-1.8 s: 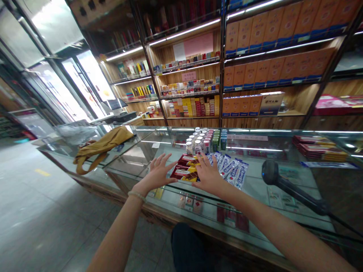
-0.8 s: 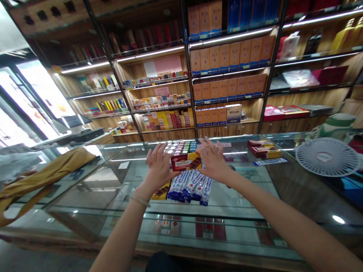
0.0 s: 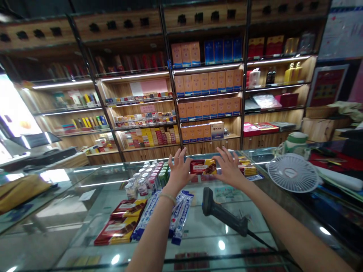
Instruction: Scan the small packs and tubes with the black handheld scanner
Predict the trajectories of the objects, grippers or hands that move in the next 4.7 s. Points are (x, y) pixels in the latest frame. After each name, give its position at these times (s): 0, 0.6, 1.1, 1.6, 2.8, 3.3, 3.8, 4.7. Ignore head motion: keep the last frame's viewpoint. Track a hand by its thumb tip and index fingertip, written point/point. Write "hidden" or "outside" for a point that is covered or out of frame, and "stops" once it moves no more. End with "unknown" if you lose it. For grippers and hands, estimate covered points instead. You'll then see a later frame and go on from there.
red and yellow chocolate pack: (203, 167) (207, 168) (207, 175) (213, 171) (211, 169) (210, 171) (206, 170) (206, 170)
black handheld barcode scanner: (222, 213) (222, 213) (222, 213) (222, 213) (222, 213) (222, 213) (222, 213) (222, 206)
left hand: (195, 174)/(193, 161) (198, 177)/(195, 163) (205, 182)/(202, 167) (208, 173)/(206, 171) (208, 178)/(202, 158) (204, 180)/(203, 164) (203, 179)/(200, 165) (203, 180)/(200, 165)
right hand: (213, 172)/(213, 160) (216, 174)/(217, 158) (210, 184)/(209, 165) (215, 176)/(216, 163) (220, 174)/(221, 162) (217, 176)/(217, 163) (212, 189)/(211, 171) (221, 211)/(218, 199)

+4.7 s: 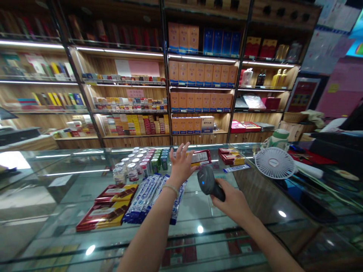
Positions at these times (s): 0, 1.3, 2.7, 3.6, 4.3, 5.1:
black handheld barcode scanner: (216, 190) (213, 190) (218, 198) stops
left hand: (197, 167)/(195, 152) (196, 166)/(193, 152) (194, 168)/(194, 153) (206, 164)/(203, 163) (197, 155)/(196, 159) (193, 160)/(194, 163)
right hand: (214, 194)/(212, 183) (211, 192)/(212, 185) (207, 166)/(206, 152) (204, 166)/(205, 154) (213, 161)/(216, 148) (213, 162)/(216, 151)

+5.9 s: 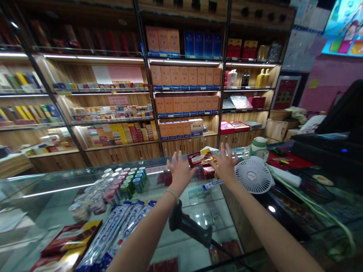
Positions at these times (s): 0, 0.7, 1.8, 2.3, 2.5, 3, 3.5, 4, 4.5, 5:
red and yellow chocolate pack: (200, 158) (211, 155) (209, 159) (210, 160) (210, 160) (210, 166) stops
left hand: (196, 167)/(190, 162) (206, 162)/(202, 159) (206, 164)/(199, 160) (206, 163)/(199, 160) (206, 163)/(200, 160) (204, 161)/(198, 154) (187, 165)/(181, 157) (157, 182)/(155, 173) (96, 210)/(99, 200) (48, 256)/(51, 232)
right hand: (211, 160)/(212, 158) (222, 159)/(221, 157) (213, 161)/(218, 156) (212, 161)/(218, 156) (212, 162)/(219, 156) (211, 161)/(215, 153) (202, 162)/(205, 154) (179, 175)/(182, 167) (138, 202)/(143, 189) (88, 243)/(107, 217)

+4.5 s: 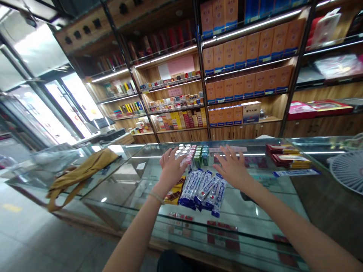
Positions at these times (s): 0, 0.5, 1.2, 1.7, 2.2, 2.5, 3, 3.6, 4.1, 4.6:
red and yellow chocolate pack: (179, 180) (179, 180) (175, 182) (175, 179) (186, 167) (203, 161) (228, 158) (239, 155) (243, 157) (247, 158)
left hand: (187, 162)/(186, 157) (165, 181)/(163, 169) (167, 189)/(167, 175) (166, 185)/(166, 174) (180, 176)/(175, 161) (196, 171)/(190, 155) (221, 167)/(214, 151) (232, 162)/(226, 147) (235, 164)/(233, 147) (243, 161)/(242, 154)
right hand: (214, 163)/(215, 155) (184, 180)/(190, 169) (177, 189)/(185, 178) (178, 185)/(185, 174) (197, 174)/(198, 160) (213, 169)/(213, 155) (240, 167)/(241, 151) (250, 162)/(252, 148) (255, 164)/(257, 150) (252, 165)/(255, 152)

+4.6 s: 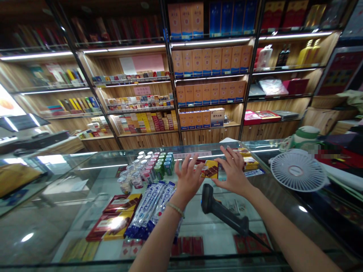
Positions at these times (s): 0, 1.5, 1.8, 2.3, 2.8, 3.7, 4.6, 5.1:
red and yellow chocolate pack: (209, 169) (209, 171) (210, 167) (208, 169) (204, 168) (200, 166) stops
black handheld barcode scanner: (222, 212) (222, 212) (222, 212) (222, 212) (222, 212) (217, 207) (224, 204) (216, 204)
left hand: (205, 173)/(203, 165) (211, 180)/(204, 164) (210, 178)/(187, 151) (205, 181)/(203, 161) (201, 178)/(197, 163) (196, 175)/(194, 161) stops
right hand: (213, 177)/(215, 162) (214, 177)/(211, 161) (216, 174)/(216, 159) (215, 176)/(213, 161) (210, 177)/(205, 159) (214, 209)/(217, 199) (223, 211)/(222, 198) (213, 204)/(218, 199)

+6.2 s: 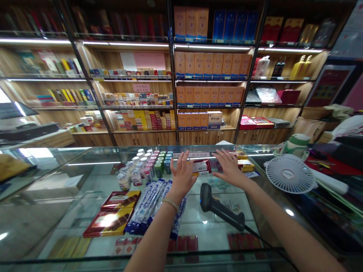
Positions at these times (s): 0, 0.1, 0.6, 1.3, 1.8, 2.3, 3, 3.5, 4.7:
red and yellow chocolate pack: (200, 166) (201, 167) (203, 170) (206, 167) (206, 168) (209, 165) (210, 165) (208, 164) (236, 145)
left hand: (196, 175)/(194, 162) (196, 175)/(194, 161) (199, 177)/(197, 163) (208, 175)/(204, 169) (206, 174)/(204, 175) (199, 168)/(199, 171) (200, 176)/(198, 158) (201, 176)/(195, 161) (231, 152)/(223, 143)
right hand: (214, 171)/(212, 156) (213, 173)/(211, 157) (212, 176)/(211, 161) (209, 176)/(210, 163) (207, 176)/(206, 164) (216, 171)/(218, 157) (218, 171)/(219, 158) (218, 168)/(223, 158) (250, 149)/(249, 147)

